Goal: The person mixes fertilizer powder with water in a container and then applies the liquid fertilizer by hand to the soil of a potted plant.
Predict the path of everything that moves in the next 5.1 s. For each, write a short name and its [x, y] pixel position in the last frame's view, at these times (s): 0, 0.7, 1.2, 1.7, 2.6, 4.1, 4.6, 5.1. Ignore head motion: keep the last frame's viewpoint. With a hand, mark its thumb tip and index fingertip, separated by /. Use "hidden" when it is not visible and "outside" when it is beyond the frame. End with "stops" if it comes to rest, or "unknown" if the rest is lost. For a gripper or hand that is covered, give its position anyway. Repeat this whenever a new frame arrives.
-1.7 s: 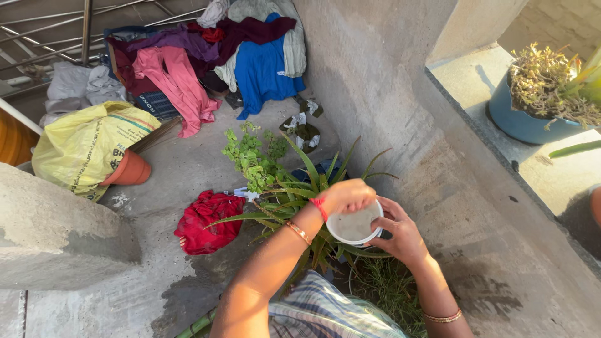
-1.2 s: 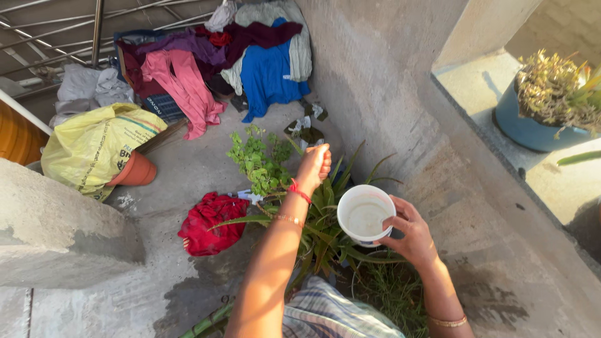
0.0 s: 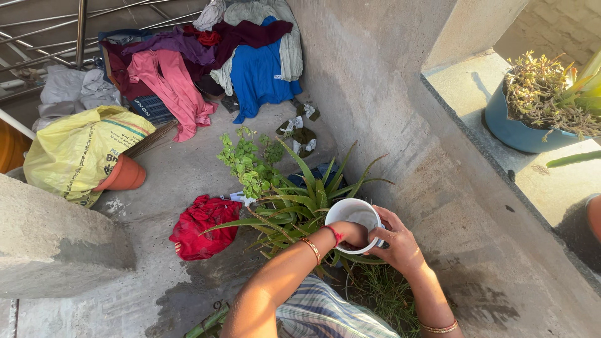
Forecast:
white plastic tub with red and blue label: [354, 225] [363, 223] [364, 218] [357, 221] [361, 221] [363, 185] [356, 181] [353, 174]
left hand: [370, 252]/[362, 250] [311, 148]/[304, 160] [319, 176]/[314, 187] [369, 247]/[371, 238] [325, 169]/[318, 180] [315, 179]/[330, 180] [310, 178]/[322, 175] [311, 174]/[317, 174]
right hand: [365, 254]/[371, 238] [374, 250]/[382, 234] [373, 244]/[381, 229] [366, 250]/[374, 234] [369, 249]/[377, 234] [370, 214]/[372, 164] [361, 212]/[344, 166] [357, 206]/[357, 154]

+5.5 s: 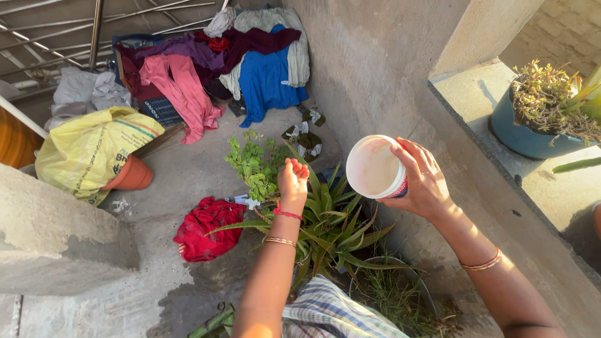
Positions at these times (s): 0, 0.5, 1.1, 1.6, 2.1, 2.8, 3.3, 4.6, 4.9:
white plastic tub with red and blue label: [377, 168] [372, 177] [375, 177] [375, 174] [375, 165] [382, 176] [384, 183] [377, 184] [389, 181]
left hand: [286, 160]/[292, 164] [319, 188]/[323, 191] [336, 176]/[343, 173] [340, 178]/[347, 172] [324, 160]/[325, 161] [296, 193]/[297, 191] [342, 184]/[349, 185] [343, 185]/[349, 183] [311, 150]/[313, 148]
right hand: [379, 198]/[393, 144] [376, 204]/[386, 152] [374, 208]/[366, 162] [373, 208]/[361, 162] [373, 200]/[393, 146] [376, 208]/[406, 158] [383, 213]/[406, 164] [380, 217]/[387, 165] [381, 211]/[416, 160]

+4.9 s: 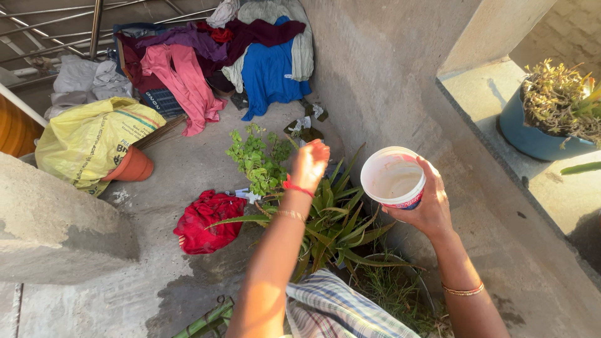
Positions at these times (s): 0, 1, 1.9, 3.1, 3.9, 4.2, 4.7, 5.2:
white plastic tub with red and blue label: [393, 178] [381, 185] [385, 192] [402, 188] [381, 193] [390, 195] [396, 192] [412, 177]
left hand: [314, 144]/[316, 142] [335, 183]/[343, 185] [344, 185]/[350, 183] [326, 150]/[333, 150] [344, 192]/[352, 196] [346, 187]/[355, 189] [353, 185]/[356, 187] [348, 155]/[357, 153]
right hand: [385, 209]/[422, 158] [378, 215]/[407, 166] [379, 223]/[374, 175] [397, 214]/[425, 165] [384, 223]/[399, 172] [386, 224]/[389, 175] [392, 223]/[382, 177] [406, 210]/[435, 159]

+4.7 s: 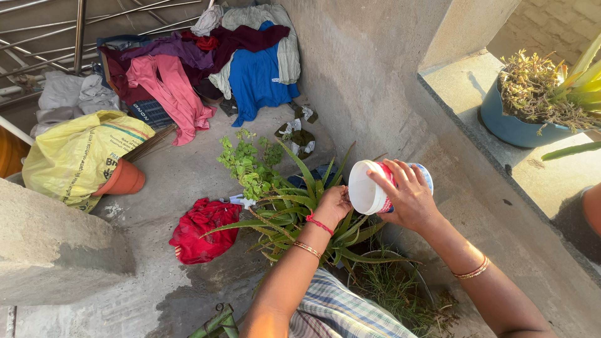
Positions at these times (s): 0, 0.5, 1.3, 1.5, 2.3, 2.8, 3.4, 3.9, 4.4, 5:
white plastic tub with red and blue label: [383, 187] [398, 171] [387, 189] [385, 191] [395, 189] [400, 183] [390, 187] [388, 192] [390, 192] [393, 182]
left hand: [344, 183]/[348, 185] [338, 154]/[346, 152] [324, 193]/[334, 192] [339, 188]/[348, 187] [351, 189]/[357, 188] [351, 162]/[356, 158] [292, 201]/[297, 195] [337, 193]/[347, 193] [347, 190]/[355, 188] [344, 165]/[351, 162]
right hand: [382, 218]/[369, 173] [395, 204]/[418, 152] [384, 219]/[390, 168] [380, 221]/[378, 173] [388, 221]/[378, 175] [398, 215]/[418, 161] [389, 218]/[406, 165] [386, 223]/[388, 170] [385, 223]/[375, 177] [392, 213]/[410, 157]

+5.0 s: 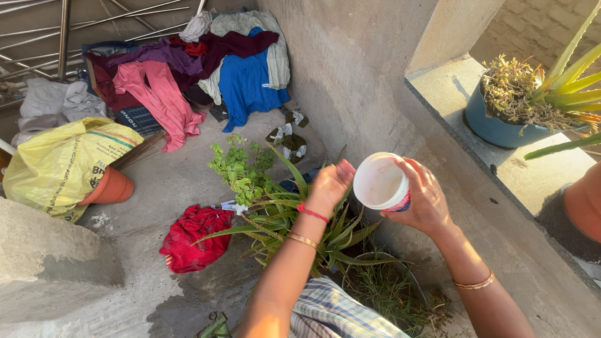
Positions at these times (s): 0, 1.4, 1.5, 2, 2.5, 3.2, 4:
white plastic tub with red and blue label: [383, 183] [371, 190] [371, 189] [375, 186] [379, 186] [370, 189] [373, 188]
left hand: [335, 167]/[342, 165] [333, 190]/[340, 188] [333, 190]/[341, 188] [340, 191]/[348, 188] [310, 160]/[316, 159] [294, 210]/[303, 211] [334, 188]/[342, 188]
right hand: [383, 214]/[399, 159] [370, 221]/[355, 175] [370, 220]/[355, 175] [374, 217]/[364, 171] [381, 213]/[396, 160] [373, 219]/[380, 167] [371, 221]/[355, 175]

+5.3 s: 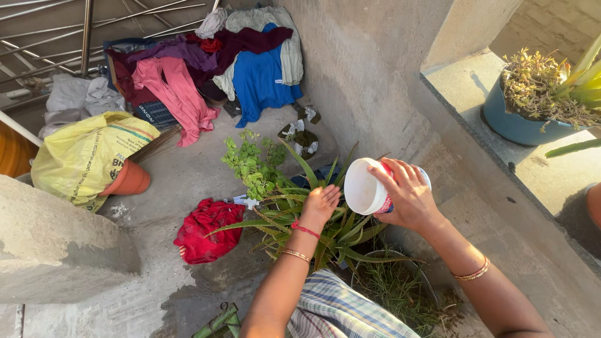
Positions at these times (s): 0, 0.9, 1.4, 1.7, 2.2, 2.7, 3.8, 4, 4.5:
white plastic tub with red and blue label: [377, 187] [385, 174] [381, 179] [373, 188] [379, 186] [379, 175] [369, 182] [372, 180] [378, 180]
left hand: [319, 186]/[335, 186] [323, 161]/[329, 158] [288, 189]/[294, 186] [314, 206]/[327, 205] [338, 185]/[349, 181] [344, 165]/[352, 164] [306, 195]/[315, 194] [318, 179]/[332, 178] [333, 178]/[344, 178]
right hand: [379, 217]/[373, 166] [388, 205]/[398, 149] [387, 210]/[393, 156] [375, 217]/[373, 165] [376, 216]/[359, 171] [382, 208]/[391, 151] [371, 212]/[374, 158] [370, 210]/[365, 158] [370, 207]/[357, 164]

